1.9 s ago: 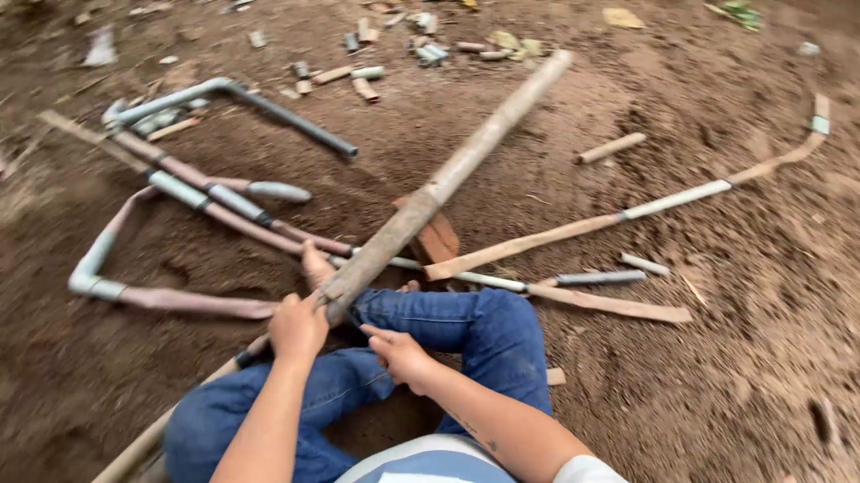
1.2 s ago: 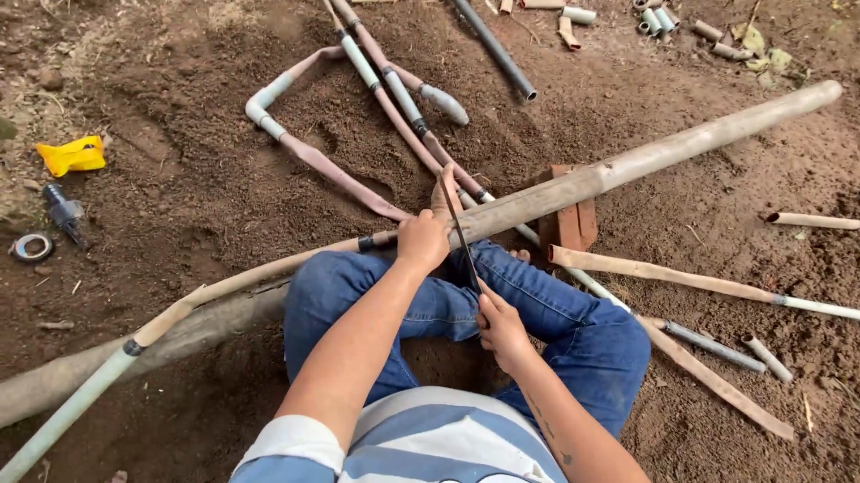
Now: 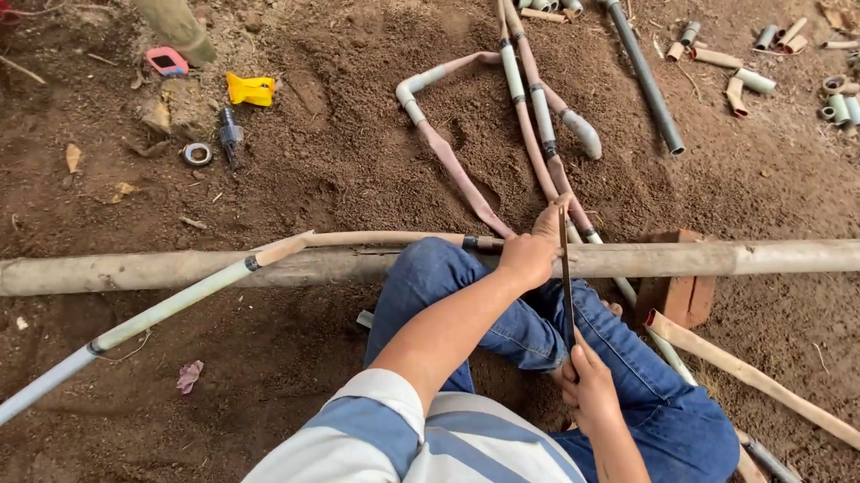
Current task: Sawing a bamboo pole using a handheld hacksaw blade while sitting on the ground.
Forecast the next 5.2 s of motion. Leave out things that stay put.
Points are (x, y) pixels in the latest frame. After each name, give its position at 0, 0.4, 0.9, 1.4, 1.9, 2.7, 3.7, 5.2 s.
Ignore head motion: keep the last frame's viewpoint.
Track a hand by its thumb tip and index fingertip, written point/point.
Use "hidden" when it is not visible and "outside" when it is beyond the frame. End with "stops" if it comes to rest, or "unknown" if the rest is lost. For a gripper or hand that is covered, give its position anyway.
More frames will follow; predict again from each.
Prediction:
dark hacksaw blade: (566, 275) (549, 300) (559, 264) (565, 280) (565, 301) (564, 294) (556, 301) (558, 282)
left hand: (549, 257)/(547, 259) (532, 268)/(524, 270) (536, 258)/(534, 247) (540, 264)/(536, 255) (543, 267)/(541, 264) (544, 265)/(539, 262) (542, 269)/(537, 264) (537, 268)/(532, 255)
right hand: (577, 347)/(568, 327) (566, 331)/(557, 313) (565, 328)/(556, 310) (572, 348)/(562, 328) (571, 376)/(562, 352) (573, 360)/(560, 340) (564, 377)/(553, 356) (576, 349)/(567, 335)

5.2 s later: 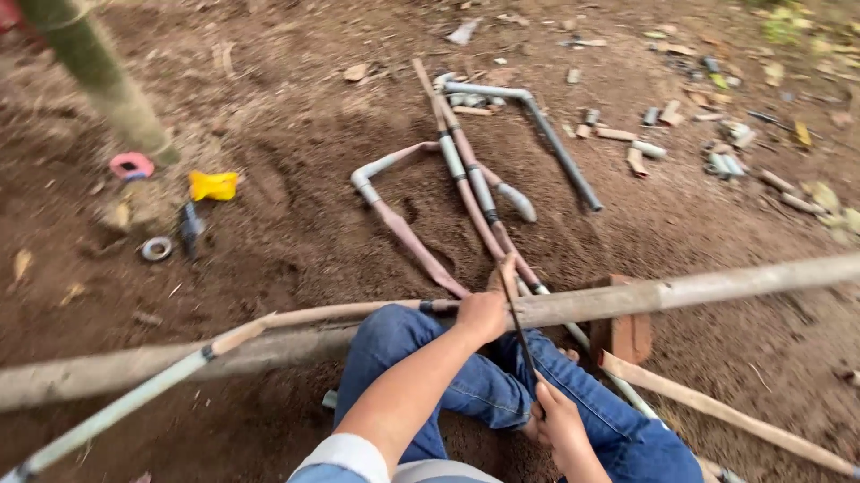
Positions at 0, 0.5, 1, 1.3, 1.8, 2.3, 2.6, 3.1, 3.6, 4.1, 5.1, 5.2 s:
dark hacksaw blade: (517, 325) (516, 336) (511, 351) (511, 337) (511, 329) (512, 326) (510, 325) (504, 332) stops
left hand: (497, 313)/(491, 302) (501, 312)/(494, 311) (495, 314)/(490, 314) (493, 316)/(492, 309) (496, 322)/(492, 309) (497, 314)/(490, 308) (498, 318)/(490, 309) (495, 307)/(487, 308) (496, 308)/(488, 304) (496, 307)/(488, 301) (492, 297)/(474, 304) (492, 299)/(474, 307)
right hand: (543, 386)/(534, 374) (538, 405)/(528, 391) (526, 420)/(517, 400) (523, 387)/(512, 372) (522, 396)/(513, 380) (529, 385)/(517, 370) (524, 391)/(517, 373) (517, 393)/(498, 390) (516, 393)/(496, 391) (516, 395)/(498, 395) (516, 395)/(497, 399) (512, 397)/(496, 402)

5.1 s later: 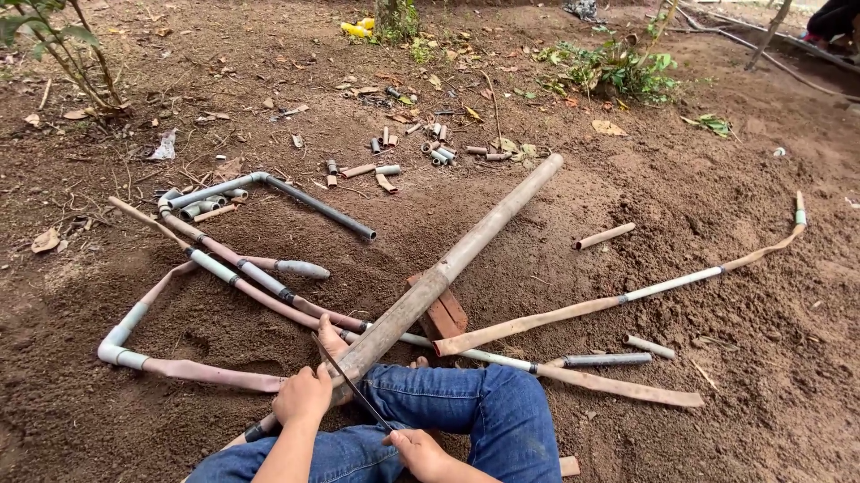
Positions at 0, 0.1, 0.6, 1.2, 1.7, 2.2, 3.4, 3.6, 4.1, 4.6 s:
left hand: (320, 366)/(312, 382) (321, 367)/(314, 385) (324, 362)/(315, 380) (324, 367)/(316, 377) (317, 370)/(314, 380) (336, 376)/(328, 372) stops
right hand: (392, 432)/(382, 449) (392, 436)/(383, 452) (402, 439)/(391, 465) (401, 445)/(390, 427) (401, 455)/(386, 414) (394, 435)/(388, 393) (390, 432)/(391, 421) (409, 454)/(407, 437) (394, 452)/(397, 433) (399, 448)/(403, 438)

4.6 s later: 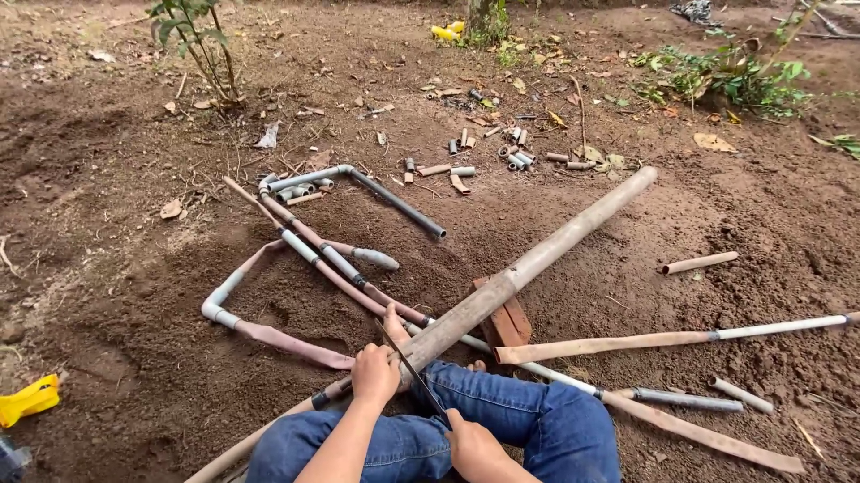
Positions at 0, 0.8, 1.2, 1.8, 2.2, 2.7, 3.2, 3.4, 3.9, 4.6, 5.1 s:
right hand: (448, 437)/(453, 428) (453, 450)/(452, 437) (444, 428)/(447, 419) (442, 425)/(447, 420) (450, 430)/(453, 426) (454, 445)/(458, 442) (446, 443)/(448, 433) (449, 432)/(452, 429) (452, 444)/(451, 435) (450, 448)/(450, 440) (432, 416)/(438, 417)

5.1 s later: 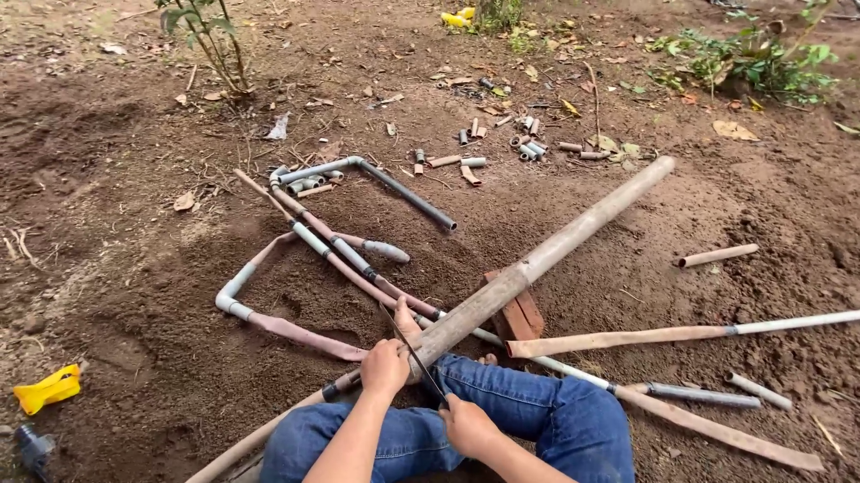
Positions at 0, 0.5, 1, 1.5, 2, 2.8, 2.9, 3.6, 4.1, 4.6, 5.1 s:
dark hacksaw blade: (415, 356) (415, 354) (428, 369) (426, 373) (429, 376) (430, 380) (421, 368) (429, 367) (447, 356) (444, 360) (435, 360)
left hand: (405, 351)/(401, 350) (408, 356)/(407, 358) (403, 347)/(401, 347) (403, 347)/(401, 345) (402, 348)/(400, 347) (401, 351)/(399, 356) (400, 351)/(398, 354) (404, 351)/(400, 360) (405, 348)/(388, 316) (403, 348)/(394, 342) (404, 349)/(395, 346)
right hand: (441, 414)/(447, 415) (444, 408)/(450, 412) (463, 427)/(466, 431) (454, 440)/(458, 441) (457, 442)/(460, 445) (464, 430)/(456, 464) (465, 408)/(452, 444) (469, 409)/(461, 443) (484, 404)/(479, 430) (484, 404)/(474, 437) (473, 405)/(465, 440)

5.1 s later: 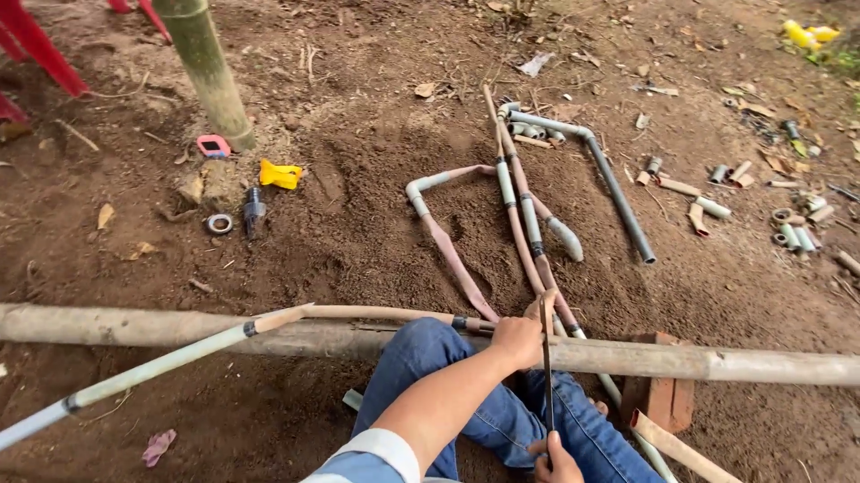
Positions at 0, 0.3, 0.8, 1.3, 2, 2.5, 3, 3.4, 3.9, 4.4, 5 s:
right hand: (556, 431)/(528, 451) (564, 437)/(535, 455) (555, 448)/(526, 465) (553, 416)/(525, 435) (550, 436)/(522, 453) (547, 418)/(520, 437) (548, 416)/(521, 435) (545, 431)/(523, 450) (539, 440)/(517, 461) (547, 427)/(524, 448) (542, 437)/(521, 458)

